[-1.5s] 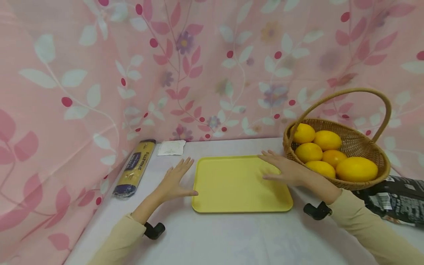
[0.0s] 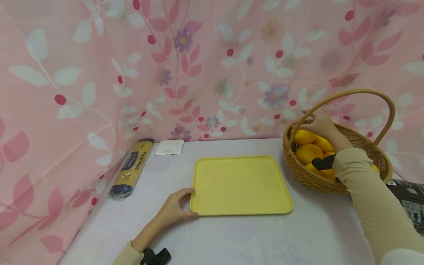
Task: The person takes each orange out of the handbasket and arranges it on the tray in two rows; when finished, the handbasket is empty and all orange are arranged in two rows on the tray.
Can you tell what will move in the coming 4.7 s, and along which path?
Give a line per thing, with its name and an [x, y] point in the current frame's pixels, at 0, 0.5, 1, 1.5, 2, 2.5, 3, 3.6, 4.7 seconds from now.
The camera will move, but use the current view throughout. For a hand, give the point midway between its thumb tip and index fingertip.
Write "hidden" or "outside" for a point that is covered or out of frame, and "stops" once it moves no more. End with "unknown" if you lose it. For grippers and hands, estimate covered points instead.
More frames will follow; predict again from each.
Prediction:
orange: [304, 136] [301, 133] [306, 130] [316, 129] [324, 138] [267, 144] [218, 153] [206, 160] [206, 160]
right hand: [298, 119] [299, 134] [305, 129] [320, 125] [329, 136] [272, 141] [220, 152] [207, 159] [209, 154]

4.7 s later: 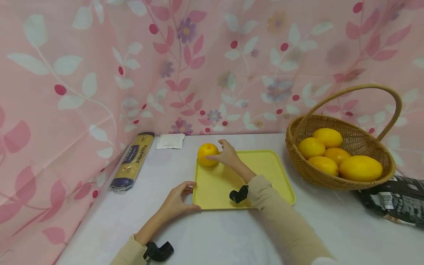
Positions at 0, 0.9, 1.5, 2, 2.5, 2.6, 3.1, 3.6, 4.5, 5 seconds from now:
orange: [361, 168] [361, 168] [361, 168] [358, 171] [355, 168] [356, 166] [353, 146] [340, 135] [255, 143] [240, 150]
right hand: [211, 149] [302, 122] [342, 143] [350, 171] [354, 167] [354, 163] [357, 141] [345, 131] [255, 139] [240, 147]

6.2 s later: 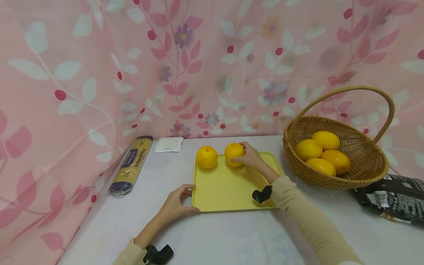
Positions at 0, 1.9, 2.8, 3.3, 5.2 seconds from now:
orange: [309, 150] [309, 150] [308, 150] hidden [311, 134]
right hand: [234, 152] [309, 118] [309, 144] unknown

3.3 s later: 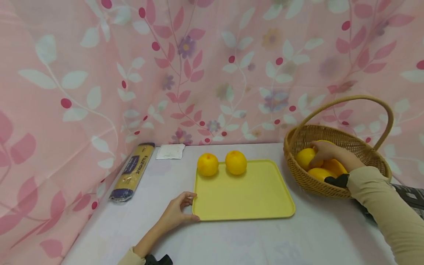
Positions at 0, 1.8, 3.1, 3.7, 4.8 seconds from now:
orange: hidden [311, 142] [265, 159] stops

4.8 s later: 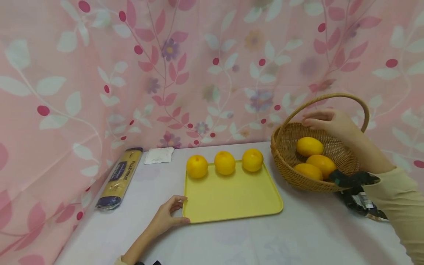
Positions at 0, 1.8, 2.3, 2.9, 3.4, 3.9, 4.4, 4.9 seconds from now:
orange: [309, 146] hidden [312, 142] [320, 135] [309, 148] [251, 165] [209, 185] [200, 198]

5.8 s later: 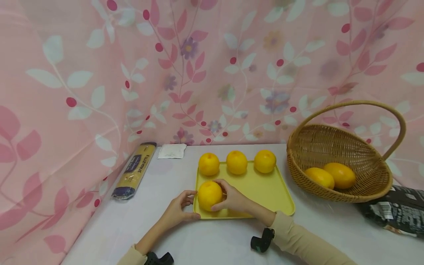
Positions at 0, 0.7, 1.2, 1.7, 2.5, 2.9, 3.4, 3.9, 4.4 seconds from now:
orange: [319, 179] [319, 179] [319, 179] [319, 179] [316, 176] [316, 173] [316, 168] [320, 160] [301, 161]
right hand: [209, 195] [257, 173] [311, 145] [313, 154] [315, 176] unknown

